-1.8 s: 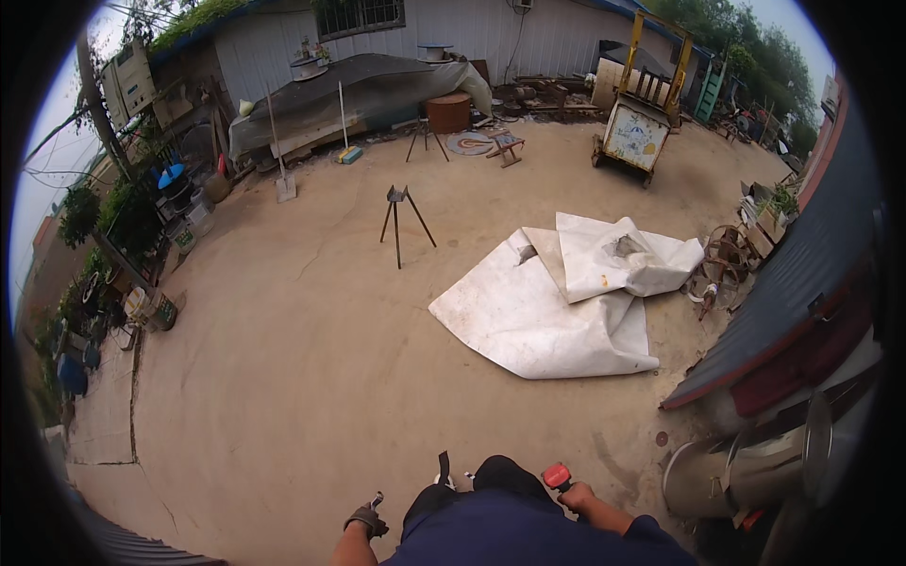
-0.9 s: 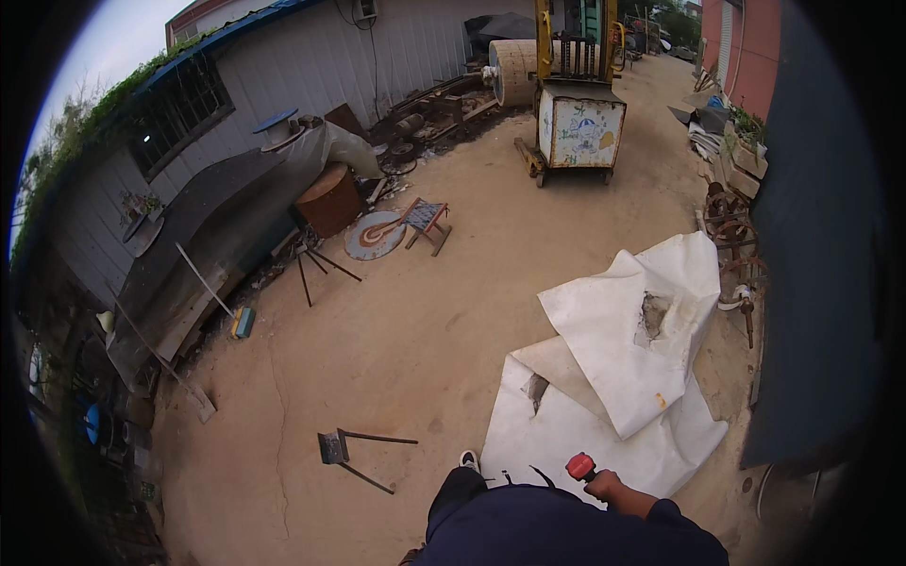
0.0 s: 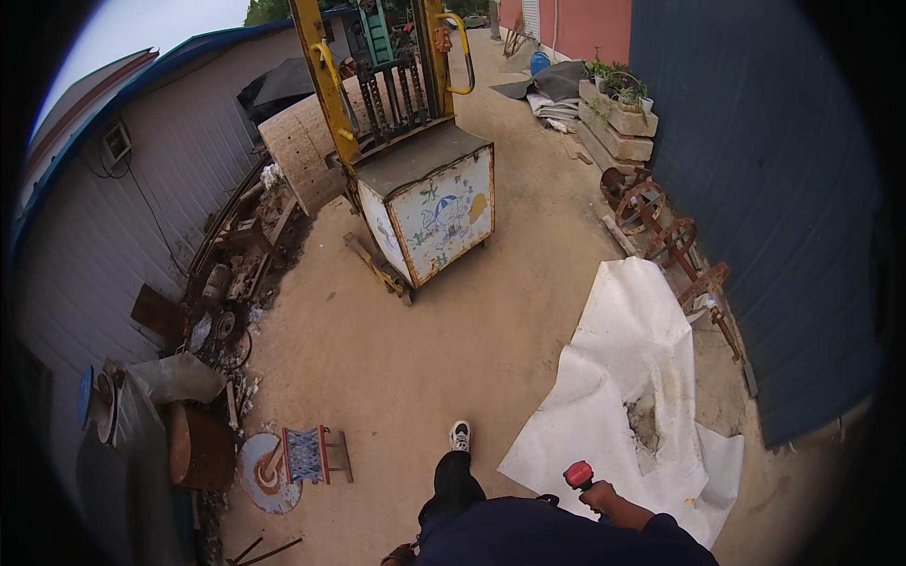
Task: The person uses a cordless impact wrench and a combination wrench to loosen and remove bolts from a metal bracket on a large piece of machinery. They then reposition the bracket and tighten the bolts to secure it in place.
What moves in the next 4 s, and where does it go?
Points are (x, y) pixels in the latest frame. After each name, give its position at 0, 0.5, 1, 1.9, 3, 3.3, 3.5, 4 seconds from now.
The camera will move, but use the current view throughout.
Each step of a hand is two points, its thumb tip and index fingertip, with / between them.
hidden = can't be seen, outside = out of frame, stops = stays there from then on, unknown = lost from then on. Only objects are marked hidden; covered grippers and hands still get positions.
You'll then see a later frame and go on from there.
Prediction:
blue and red cordless impact wrench: (580, 477) (589, 354) (599, 193) (551, 104) (401, 87) (364, 87) (342, 86) (307, 105)
long silver ring wrench: (421, 465) (468, 279) (551, 157) (488, 93) (387, 101) (355, 113) (342, 116) (309, 144)
left hand: (421, 549)/(411, 538) (468, 292)/(472, 283) (552, 155)/(555, 159) (489, 90)/(487, 93) (374, 102)/(371, 107) (344, 113)/(341, 117) (330, 118)/(328, 120) (309, 144)/(308, 147)
right hand: (583, 499)/(588, 504) (580, 380)/(588, 388) (607, 228)/(611, 232) (565, 126)/(569, 127) (414, 98)/(414, 100) (378, 98)/(378, 99) (356, 98)/(357, 97) (321, 114)/(322, 114)

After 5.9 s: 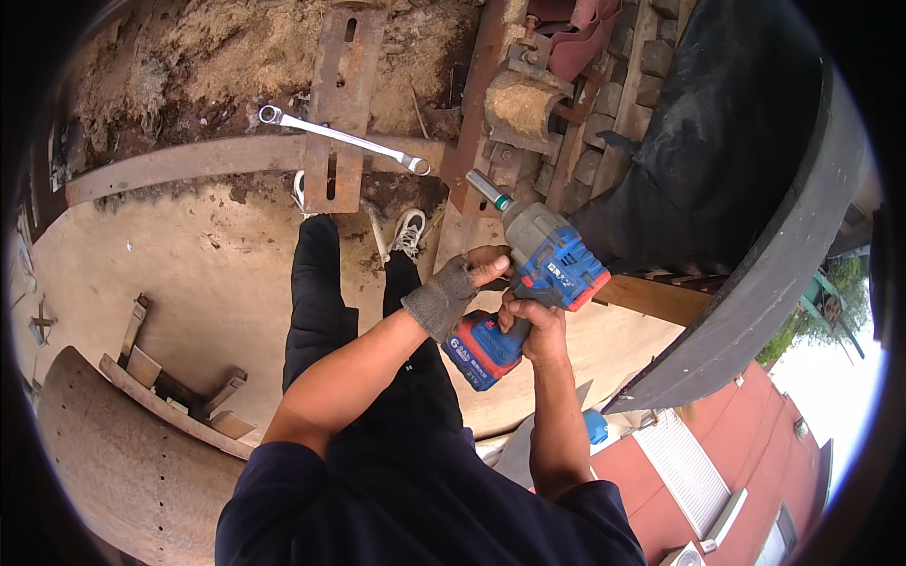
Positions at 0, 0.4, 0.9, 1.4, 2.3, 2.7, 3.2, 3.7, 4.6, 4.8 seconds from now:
left hand: (507, 261)/(520, 262) (518, 277)/(523, 270) (516, 238)/(523, 233) (452, 164)/(449, 172) (423, 216)/(424, 214) (412, 226)/(415, 224) (400, 232)/(405, 234) (388, 241)/(391, 243) (506, 181)/(514, 165) (503, 180)/(509, 161)
right hand: (517, 305)/(511, 281) (509, 303)/(505, 291) (527, 263)/(525, 253) (554, 245)/(553, 233) (549, 237)/(553, 227) (543, 233)/(551, 228) (541, 242)/(546, 229) (551, 254)/(554, 239) (560, 302)/(566, 278) (553, 300)/(558, 280)

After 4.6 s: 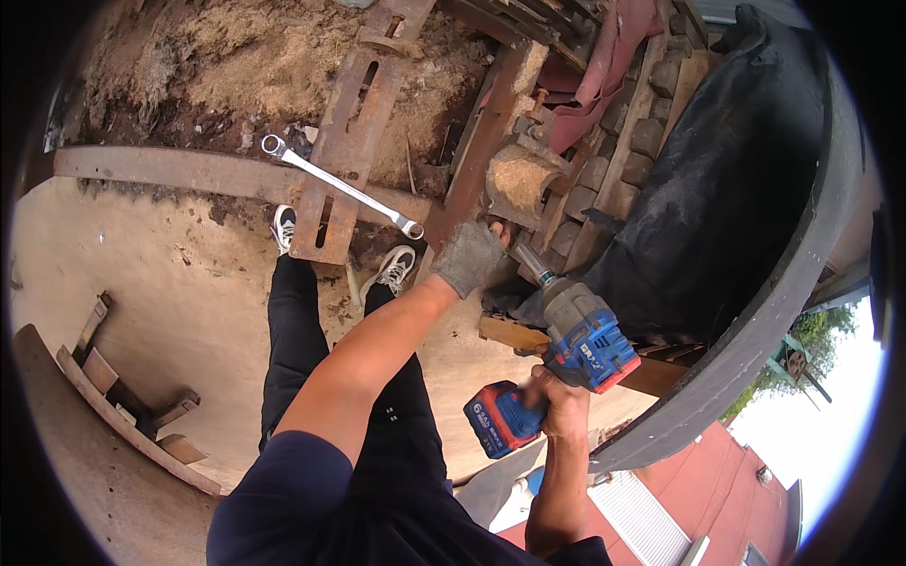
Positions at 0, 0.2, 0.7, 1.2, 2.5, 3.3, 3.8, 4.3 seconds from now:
left hand: (490, 244)/(499, 229) (487, 243)/(496, 225) (451, 264)/(460, 240) (456, 270)/(458, 237) (518, 99)/(502, 123) (520, 97)/(510, 116) (521, 100)/(509, 121) (518, 101)/(506, 123)
right hand: (538, 368)/(544, 346) (528, 365)/(534, 345) (519, 367)/(525, 345) (534, 358)/(537, 338) (591, 203)/(596, 197) (589, 204)/(593, 199) (595, 206)/(596, 196) (599, 201)/(601, 188)

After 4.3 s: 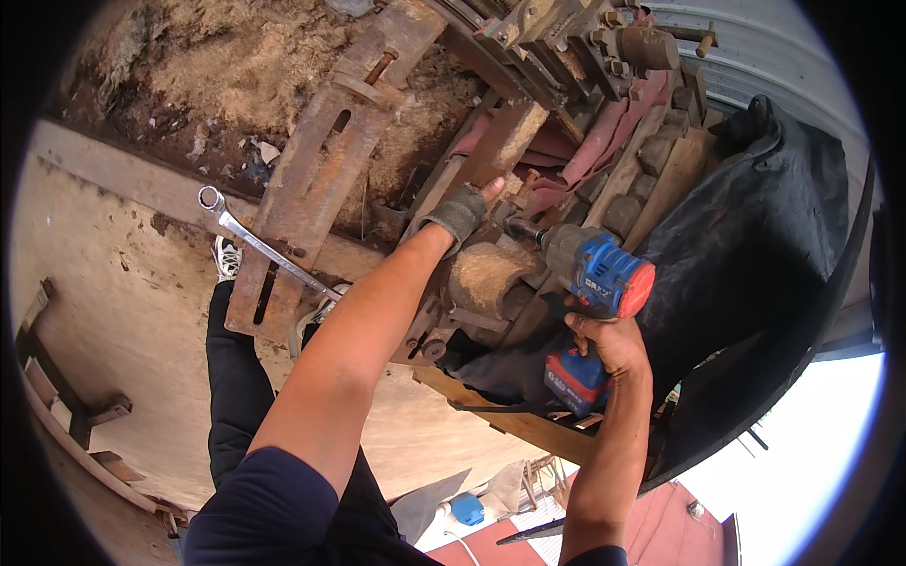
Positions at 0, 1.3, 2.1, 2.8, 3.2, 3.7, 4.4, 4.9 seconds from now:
left hand: (505, 179)/(484, 192) (513, 182)/(492, 196) (508, 180)/(493, 195) (490, 161)/(488, 182) (468, 148)/(472, 169) (471, 153)/(482, 179) (493, 145)/(513, 178) (489, 154)/(509, 184)
right hand: (569, 321)/(575, 305) (555, 328)/(559, 312) (553, 330)/(559, 315) (543, 371)/(553, 353) (522, 410)/(534, 392) (494, 431)/(494, 436) (405, 344)/(417, 338) (399, 313)/(409, 312)

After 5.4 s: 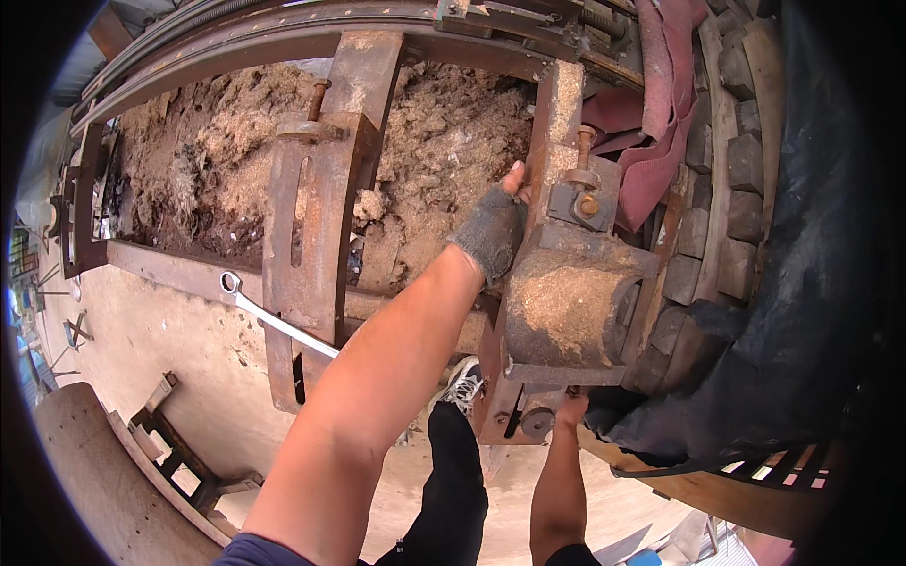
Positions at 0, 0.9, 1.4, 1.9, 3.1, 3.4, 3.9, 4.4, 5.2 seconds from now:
left hand: (519, 158)/(562, 186) (525, 199)/(547, 210) (528, 214)/(537, 222) (535, 234)/(550, 234) (534, 230)/(546, 230) (533, 227)/(546, 224) (550, 229)/(561, 220) (557, 231)/(575, 228) (544, 240)/(559, 224)
right hand: (570, 389)/(575, 381) (606, 313)/(607, 306) (629, 295)/(635, 273) (598, 234)/(605, 207) (602, 230)/(599, 201) (604, 232)/(604, 200) (546, 203)/(603, 204) (559, 211)/(613, 195) (560, 206)/(609, 190)

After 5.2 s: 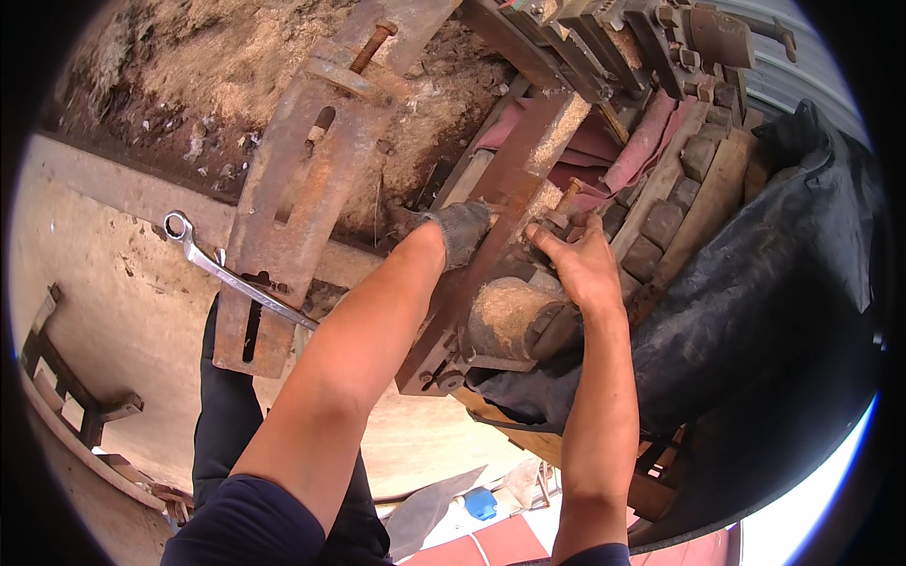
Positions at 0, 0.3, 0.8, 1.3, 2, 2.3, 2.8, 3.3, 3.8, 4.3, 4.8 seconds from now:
left hand: (485, 226)/(500, 214) (485, 231)/(501, 220) (476, 231)/(490, 222) (480, 238)/(488, 222) (486, 223)/(483, 223) (479, 223)/(485, 217) (470, 233)/(472, 222) (484, 215)/(488, 214) (478, 205)/(482, 204) (481, 199)/(479, 205) (491, 205)/(490, 208)
right hand: (531, 227)/(565, 220) (531, 230)/(574, 223) (558, 236)/(560, 235) (559, 258)/(566, 234) (560, 255)/(563, 229) (558, 251)/(560, 232) (559, 252)/(559, 238) (562, 254)/(566, 240) (555, 256)/(559, 228) stops

